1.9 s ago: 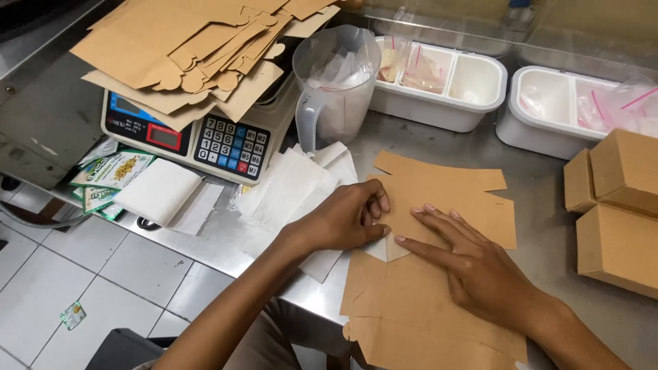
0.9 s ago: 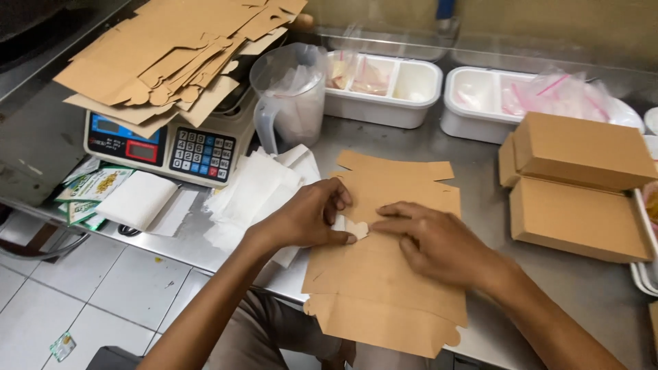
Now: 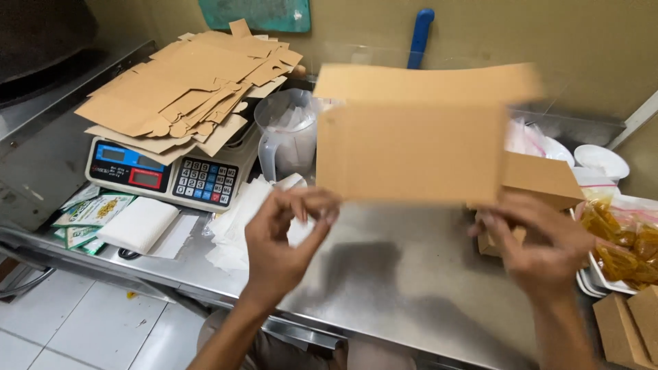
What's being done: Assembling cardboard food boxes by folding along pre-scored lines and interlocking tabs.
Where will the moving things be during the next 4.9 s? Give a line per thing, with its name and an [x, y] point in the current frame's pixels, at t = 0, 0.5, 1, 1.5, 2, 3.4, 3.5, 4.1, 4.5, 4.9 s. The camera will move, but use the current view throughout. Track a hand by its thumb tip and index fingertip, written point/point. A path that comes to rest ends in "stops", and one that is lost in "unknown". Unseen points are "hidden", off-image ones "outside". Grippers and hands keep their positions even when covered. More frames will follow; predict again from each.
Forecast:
brown cardboard box blank: [413, 144] [386, 300] [387, 305] [372, 296] [355, 282] [359, 275] stops
left hand: [331, 217]/[303, 224] [328, 286]/[349, 272] [348, 282]/[363, 249] [405, 270]/[410, 225] [386, 281]/[395, 252] [393, 292]/[392, 253] stops
right hand: [482, 210]/[484, 202] [444, 291]/[427, 286] [420, 303]/[424, 243] [418, 279]/[414, 233] [405, 244]/[401, 224] [409, 240]/[405, 208] [407, 244]/[405, 209] [401, 273]/[399, 211] [405, 251]/[404, 210] [404, 257]/[404, 211]

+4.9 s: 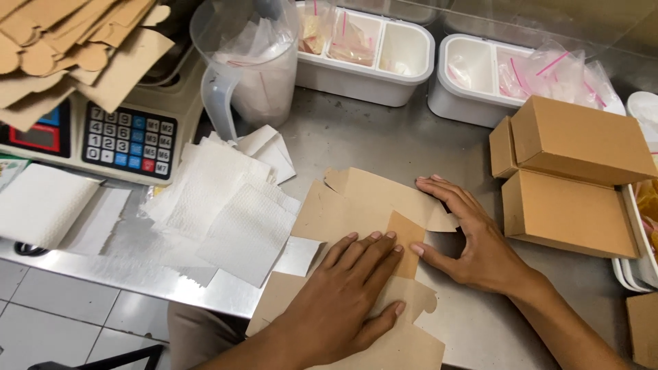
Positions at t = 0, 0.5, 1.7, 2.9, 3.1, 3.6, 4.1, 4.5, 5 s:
brown cardboard box blank: [358, 275] [361, 290] [352, 297] [392, 275] stops
left hand: [403, 305]/[401, 251] [404, 316]/[403, 262] [354, 260]/[364, 214] [349, 210]/[360, 158] [349, 227]/[361, 160] [352, 211]/[358, 156] [352, 218]/[362, 154] [353, 246]/[366, 161] [360, 222]/[365, 159]
right hand: [414, 247]/[418, 186] [410, 275]/[415, 192] [420, 245]/[396, 238] [381, 222]/[380, 178] [381, 223]/[379, 178] [383, 224]/[379, 179] stops

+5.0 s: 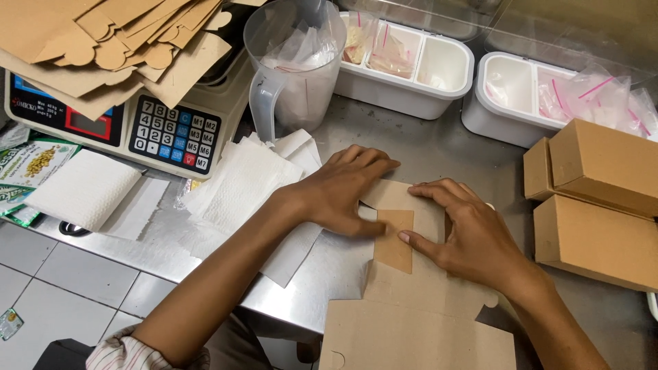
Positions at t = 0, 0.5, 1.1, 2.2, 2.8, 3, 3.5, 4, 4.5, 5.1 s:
brown cardboard box blank: [422, 292] [422, 294] [422, 294] [424, 296] [418, 303] [415, 301] [468, 194] [418, 281] [407, 266] [411, 261]
left hand: [389, 234]/[396, 171] [384, 230]/[395, 168] [377, 259]/[398, 172] [383, 261]/[398, 166] [427, 242]/[369, 228] [403, 242]/[362, 245] [356, 160]/[371, 139] [318, 307]/[354, 307] outside/[438, 317] outside/[427, 314]
right hand: [410, 242]/[410, 193] [412, 240]/[411, 193] [411, 242]/[411, 194] [411, 242]/[412, 195] [449, 248]/[483, 269] [482, 232]/[507, 253] [592, 189]/[600, 147] [500, 291]/[468, 294] [461, 291]/[457, 268] [439, 312]/[444, 247]

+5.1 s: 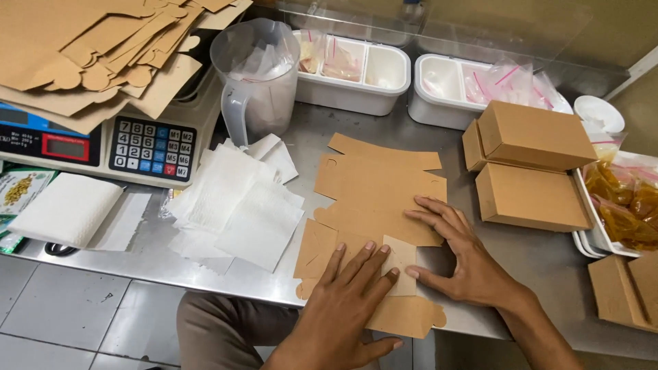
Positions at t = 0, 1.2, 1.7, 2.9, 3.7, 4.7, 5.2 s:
brown cardboard box blank: [378, 231] [379, 234] [377, 236] [376, 234] [376, 238] [379, 244] [383, 248]
left hand: [403, 344]/[397, 273] [405, 348]/[399, 276] [405, 347]/[396, 273] [350, 309]/[302, 254] [369, 329]/[313, 264] [326, 331]/[307, 313] [372, 335]/[364, 298]
right hand: [408, 271]/[404, 215] [409, 290]/[403, 221] [411, 272]/[401, 217] [409, 284]/[374, 234] [365, 223]/[345, 212] [353, 245]/[331, 214] [362, 229]/[336, 218]

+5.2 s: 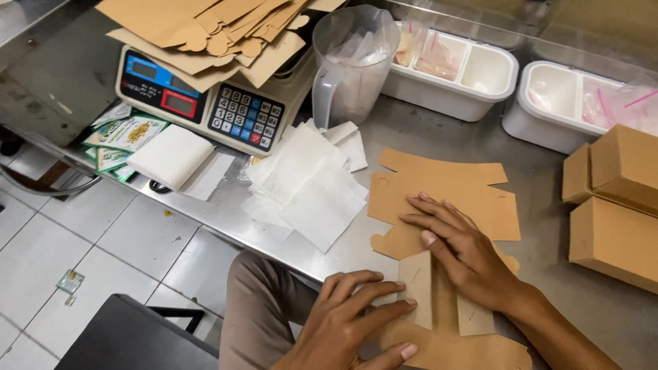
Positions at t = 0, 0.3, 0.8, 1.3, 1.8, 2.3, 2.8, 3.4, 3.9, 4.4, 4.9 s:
brown cardboard box blank: [444, 259] [448, 258] [447, 256] [447, 254] [450, 263] [448, 278] [516, 284] [425, 301] [417, 286] [416, 266] [417, 255]
left hand: [415, 344]/[413, 304] [415, 319]/[418, 304] [411, 272]/[408, 244] [412, 318]/[416, 246] [407, 302]/[412, 245] [397, 304]/[398, 282] [462, 209]/[459, 164] [449, 277]/[452, 216] [458, 304]/[455, 260] [467, 311]/[485, 248] [497, 284]/[511, 226]
right hand: [424, 234]/[398, 217] [426, 257]/[405, 209] [420, 262]/[402, 208] [421, 262]/[403, 207] [437, 253]/[405, 218] [536, 323]/[509, 291] [614, 310]/[608, 269] [501, 291]/[498, 281] [512, 268]/[530, 231] [495, 298]/[497, 267] [481, 310]/[478, 292]

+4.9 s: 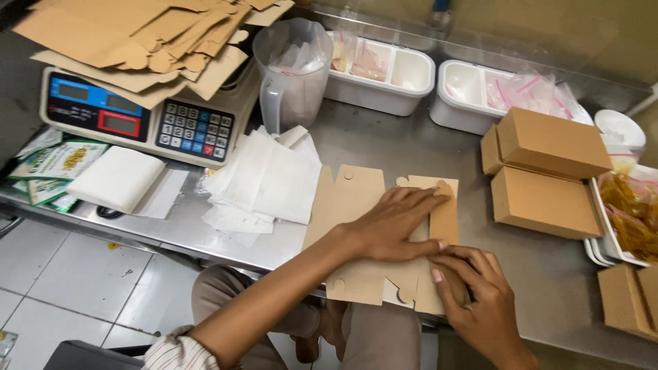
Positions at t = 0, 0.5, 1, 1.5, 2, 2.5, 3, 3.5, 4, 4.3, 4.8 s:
left hand: [445, 247]/[450, 199] [430, 260]/[445, 212] [430, 267]/[450, 227] [424, 263]/[448, 228] [422, 265]/[450, 222] [420, 270]/[448, 227] [423, 269]/[447, 223] [420, 278]/[447, 225] [423, 261]/[447, 225] stops
right hand: [436, 272]/[431, 259] [468, 246]/[464, 241] [463, 231]/[466, 230] [443, 265]/[461, 232] [424, 293]/[446, 221] [454, 245]/[467, 237] [428, 286]/[459, 217] [458, 240]/[467, 211] [431, 284]/[451, 228] [422, 295]/[447, 232] [450, 251]/[462, 231]

